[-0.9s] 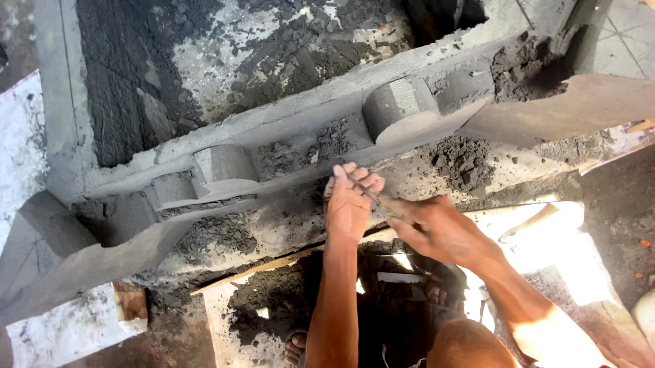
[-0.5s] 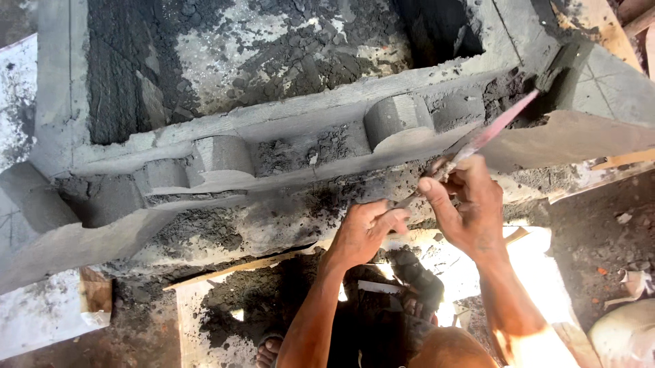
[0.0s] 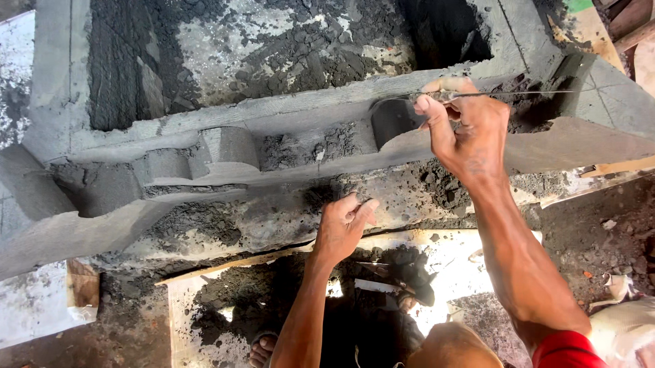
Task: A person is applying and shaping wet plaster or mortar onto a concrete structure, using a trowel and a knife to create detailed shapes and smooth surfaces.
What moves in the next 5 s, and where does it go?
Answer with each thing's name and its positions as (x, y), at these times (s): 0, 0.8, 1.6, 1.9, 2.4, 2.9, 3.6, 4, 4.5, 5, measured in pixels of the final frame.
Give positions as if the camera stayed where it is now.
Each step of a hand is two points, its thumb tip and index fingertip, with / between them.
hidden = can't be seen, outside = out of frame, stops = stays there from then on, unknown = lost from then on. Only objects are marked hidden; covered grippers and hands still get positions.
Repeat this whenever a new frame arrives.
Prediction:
double-ended metal carving knife: (455, 97) (442, 105) (441, 235) (463, 194) (441, 189) (448, 194) (422, 194) (409, 197) (411, 199) (434, 225)
left hand: (376, 205)/(374, 222) (376, 208)/(376, 226) (383, 169)/(400, 168) (445, 162)/(447, 166) (416, 163)/(418, 165) (412, 160)/(418, 165) (404, 166)/(409, 168) (391, 163)/(397, 167) (386, 169)/(394, 167) (411, 189)/(412, 195)
right hand: (428, 97)/(424, 98) (412, 105)/(412, 100) (439, 246)/(421, 218) (453, 198)/(447, 165) (435, 192)/(428, 165) (441, 203)/(433, 168) (415, 197)/(408, 185) (403, 192)/(398, 185) (407, 195)/(404, 205) (423, 224)/(416, 198)

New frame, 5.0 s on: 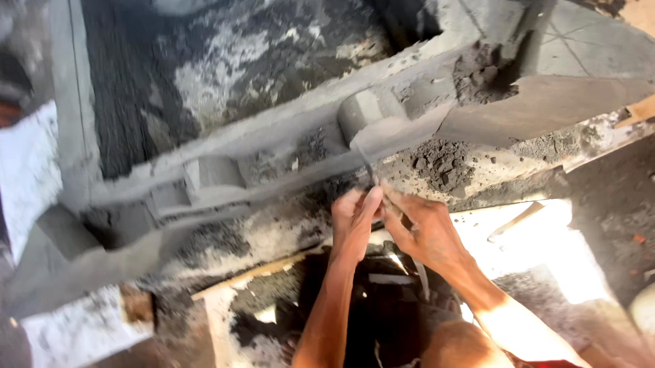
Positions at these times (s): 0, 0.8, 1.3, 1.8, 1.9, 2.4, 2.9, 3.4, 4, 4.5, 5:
double-ended metal carving knife: (399, 217) (374, 210) (431, 245) (392, 227) (390, 223) (381, 211) (378, 208) (373, 206) (379, 210) (364, 255) (274, 286)
left hand: (375, 185)/(384, 189) (349, 177)/(359, 179) (361, 214)/(355, 210) (380, 202)/(385, 208) (374, 195)/(378, 201) (365, 183)/(361, 182) (364, 181)/(366, 188) (363, 181)/(365, 183) (364, 182)/(371, 184) (306, 223)/(306, 238) (268, 258)/(276, 252)
right hand: (387, 217)/(378, 194) (369, 221)/(366, 209) (417, 241)/(415, 229) (382, 225)/(375, 207) (378, 221)/(369, 203) (371, 208)/(363, 189) (363, 207)/(372, 214) (363, 202)/(357, 182) (375, 214)/(370, 199) (349, 253)/(335, 226) (269, 281)/(271, 269)

